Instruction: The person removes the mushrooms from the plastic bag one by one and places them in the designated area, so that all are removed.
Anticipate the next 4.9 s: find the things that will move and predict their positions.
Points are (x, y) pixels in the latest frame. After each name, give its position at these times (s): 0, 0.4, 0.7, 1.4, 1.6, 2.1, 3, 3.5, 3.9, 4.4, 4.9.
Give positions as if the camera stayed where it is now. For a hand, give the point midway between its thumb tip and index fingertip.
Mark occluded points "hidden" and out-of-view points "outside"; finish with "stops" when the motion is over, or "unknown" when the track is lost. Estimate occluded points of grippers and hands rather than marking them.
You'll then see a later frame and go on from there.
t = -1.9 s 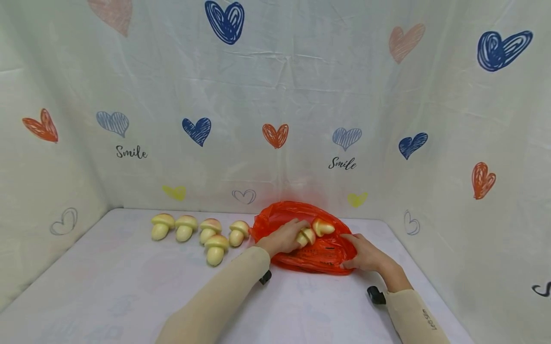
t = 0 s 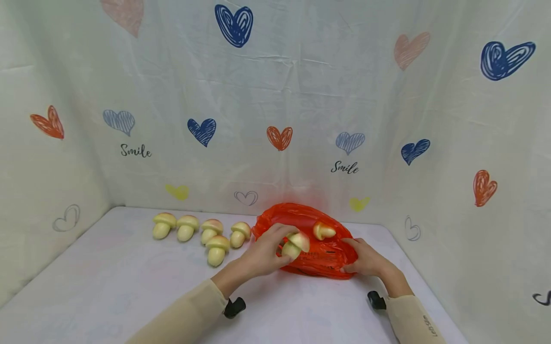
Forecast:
cream toy mushroom with pink cap: (295, 246) (275, 245) (253, 243) (198, 235) (193, 237) (190, 244) stops
left hand: (294, 247) (272, 247) (250, 246) (193, 239) (188, 240) (185, 246) (184, 250) (192, 246) (217, 247) (255, 241) (297, 234)

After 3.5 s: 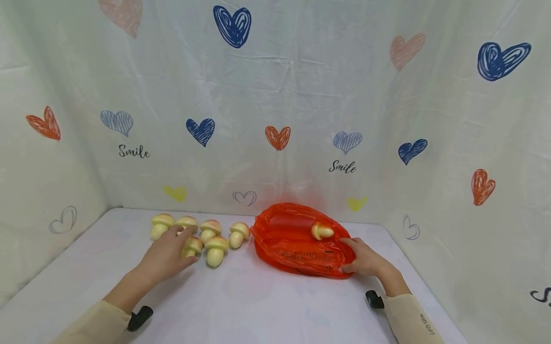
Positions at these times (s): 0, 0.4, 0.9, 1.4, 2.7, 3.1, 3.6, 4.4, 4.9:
left hand: (191, 246) (216, 246) (254, 240) (296, 233) (317, 226) (319, 228) (320, 231) (326, 236) (324, 238)

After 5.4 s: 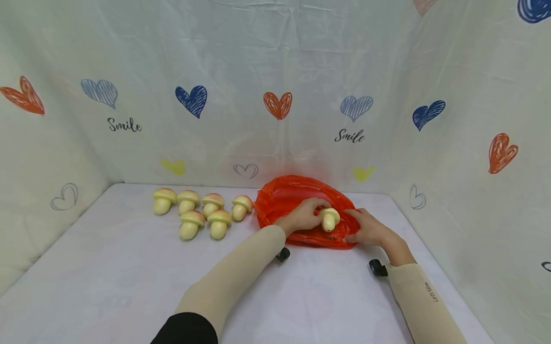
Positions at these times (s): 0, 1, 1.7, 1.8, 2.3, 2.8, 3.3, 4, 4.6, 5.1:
cream toy mushroom with pink cap: (329, 219) (334, 225) (331, 221) (328, 222) (298, 224) (259, 227) (217, 223) (167, 213) (163, 220) (164, 222)
left hand: (327, 213) (336, 228) (334, 223) (331, 223) (298, 226) (257, 229) (213, 225) (161, 215) (158, 220) (160, 221)

